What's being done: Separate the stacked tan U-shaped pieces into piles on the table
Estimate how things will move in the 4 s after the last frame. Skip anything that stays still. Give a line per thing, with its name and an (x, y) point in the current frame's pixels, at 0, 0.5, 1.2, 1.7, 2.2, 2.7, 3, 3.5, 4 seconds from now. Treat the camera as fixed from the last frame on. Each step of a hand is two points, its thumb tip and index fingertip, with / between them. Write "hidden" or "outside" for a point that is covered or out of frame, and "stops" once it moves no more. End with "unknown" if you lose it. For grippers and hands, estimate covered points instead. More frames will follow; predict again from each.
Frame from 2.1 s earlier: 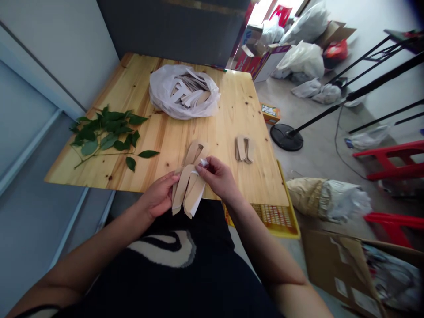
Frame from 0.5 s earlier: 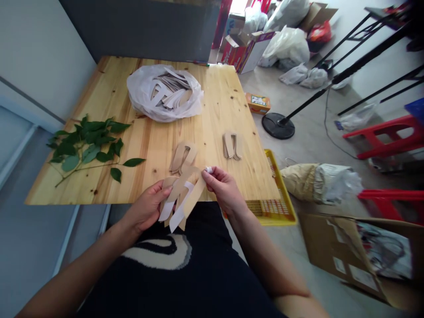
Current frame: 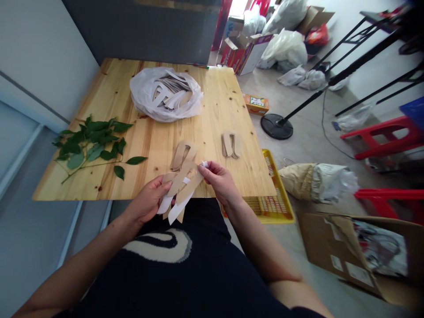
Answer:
bunch of white and tan U-shaped pieces: (174, 198) (173, 196) (178, 193) (198, 195) (215, 207) (221, 210) (221, 210) (210, 199) (187, 191)
tan U-shaped piece: (187, 182) (195, 176) (201, 175) (220, 176) (245, 191) (252, 200) (247, 199) (233, 186) (212, 172)
left hand: (177, 183)/(176, 181) (176, 183)/(175, 182) (184, 180)/(183, 179) (211, 184)/(206, 182) (235, 197)/(231, 192) (241, 203)/(235, 199) (239, 200)/(232, 197) (224, 185)/(221, 185) (196, 174)/(196, 177)
right hand: (199, 165)/(201, 171) (207, 161)/(209, 168) (219, 159)/(216, 169) (236, 165)/(233, 167) (255, 181)/(253, 170) (258, 193)/(254, 191) (253, 189)/(251, 188) (237, 173)/(236, 172) (218, 157)/(221, 161)

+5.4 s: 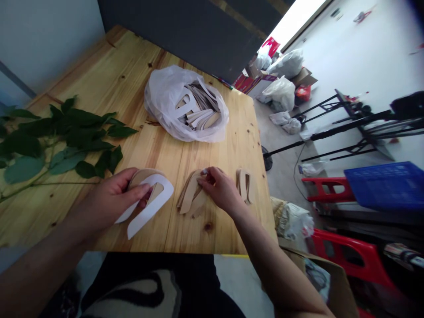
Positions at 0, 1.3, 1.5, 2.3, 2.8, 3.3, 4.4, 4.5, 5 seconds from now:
bunch of white and tan U-shaped pieces: (147, 196) (143, 170) stops
stack of tan U-shaped pieces: (191, 193) (197, 193) (198, 194) (198, 192) (200, 195) (201, 197) (219, 226) (220, 229) (231, 234)
left hand: (153, 188)/(148, 188) (187, 198)/(188, 194) (189, 195)/(190, 194) (190, 199)/(189, 195) (188, 198)/(189, 193) (190, 199)/(191, 196) (236, 234)/(233, 218) (240, 240)/(235, 221) (263, 242)/(251, 234)
right hand: (201, 180)/(204, 179) (208, 182)/(211, 184) (207, 184)/(209, 183) (204, 183)/(207, 176) (208, 188)/(213, 187) (209, 194)/(214, 191) (234, 212)/(234, 186) (235, 215)/(239, 186) (245, 219)/(250, 202)

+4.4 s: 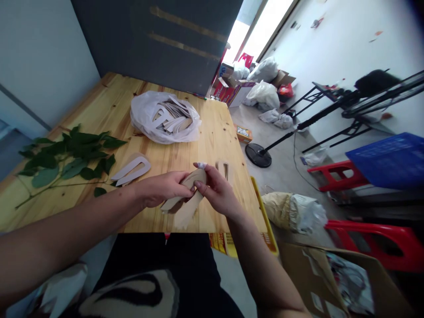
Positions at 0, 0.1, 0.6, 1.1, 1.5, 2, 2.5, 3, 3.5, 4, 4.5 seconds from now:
stack of tan U-shaped pieces: (187, 196) (187, 197) (193, 198) (198, 200) (199, 201) (199, 197) (202, 199) (214, 201) (222, 202) (228, 204) (225, 207)
left hand: (196, 197)/(196, 189) (197, 199)/(197, 190) (207, 192)/(204, 193) (204, 190)/(205, 192) (209, 195)/(208, 193) (209, 189)/(207, 191) (207, 184)/(210, 191) (220, 194)/(224, 193) (230, 196)/(233, 196) (235, 199)/(239, 200) (232, 201)/(238, 202)
right hand: (196, 183)/(195, 165) (197, 185)/(197, 163) (206, 188)/(206, 173) (208, 188)/(208, 168) (208, 191)/(205, 171) (209, 178)/(203, 168) (214, 180)/(209, 169) (227, 187)/(224, 174) (236, 194)/(236, 182) (241, 198)/(242, 188) (239, 200)/(241, 189)

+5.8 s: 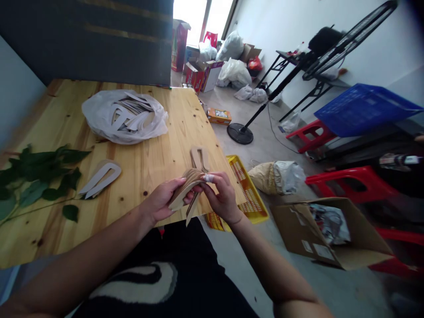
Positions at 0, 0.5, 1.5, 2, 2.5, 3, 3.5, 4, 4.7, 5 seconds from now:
stack of tan U-shaped pieces: (187, 189) (181, 188) (149, 174) (143, 177) (150, 177) (157, 178) (159, 181) (152, 182) stops
tan U-shaped piece: hidden (185, 200) (172, 195) (159, 165) stops
left hand: (187, 180)/(199, 183) (185, 178)/(190, 183) (141, 167)/(148, 164) (134, 170)/(141, 167) (144, 170)/(152, 167) (152, 171)/(160, 168) (154, 174)/(161, 171) (150, 174)/(157, 170) stops
right hand: (204, 183)/(202, 180) (199, 188)/(194, 190) (173, 180)/(173, 179) (169, 165)/(164, 158) (165, 182)/(159, 171) (170, 184)/(174, 175) (171, 185)/(173, 176) (161, 194)/(158, 186) (165, 193)/(162, 178) (165, 193)/(158, 180)

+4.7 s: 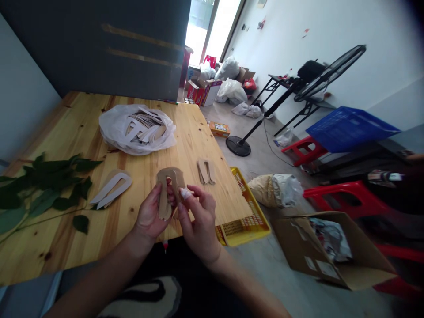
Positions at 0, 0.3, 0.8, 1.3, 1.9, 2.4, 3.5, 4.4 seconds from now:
stack of tan U-shaped pieces: (171, 190) (169, 191) (171, 190) (173, 189) (172, 189) (169, 190) (178, 189) (199, 188)
left hand: (162, 185)/(169, 182) (163, 184)/(169, 181) (161, 185)/(166, 184) (162, 185)/(169, 182) (164, 185)/(171, 180) (159, 185)/(164, 183) (171, 179)/(173, 186) (193, 200)/(195, 187)
right hand: (182, 205)/(179, 191) (182, 205)/(177, 193) (184, 203)/(187, 182) (184, 201)/(186, 181) (186, 201)/(188, 182) (181, 203)/(181, 184) (187, 202)/(193, 181) (216, 195)/(218, 178)

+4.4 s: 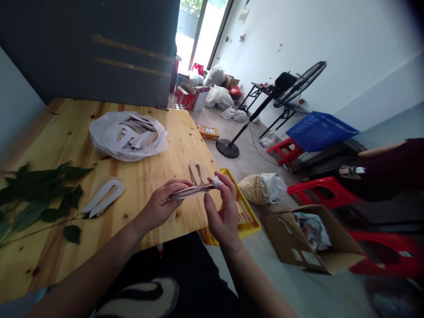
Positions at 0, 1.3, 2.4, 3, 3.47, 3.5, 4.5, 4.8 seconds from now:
stack of tan U-shaped pieces: (191, 190) (186, 196) (193, 203) (191, 201) (194, 202) stops
left hand: (187, 201)/(187, 189) (189, 201)/(192, 197) (185, 206)/(194, 202) (187, 204)/(196, 199) (188, 197)/(196, 199) (187, 196)/(196, 198) (190, 195)/(195, 194) (187, 186)/(197, 195)
right hand: (207, 195)/(208, 179) (197, 198)/(195, 185) (200, 199)/(198, 196) (198, 197)/(198, 195) (201, 197)/(200, 195) (201, 197)/(200, 195) (209, 203)/(201, 198) (207, 203)/(202, 199)

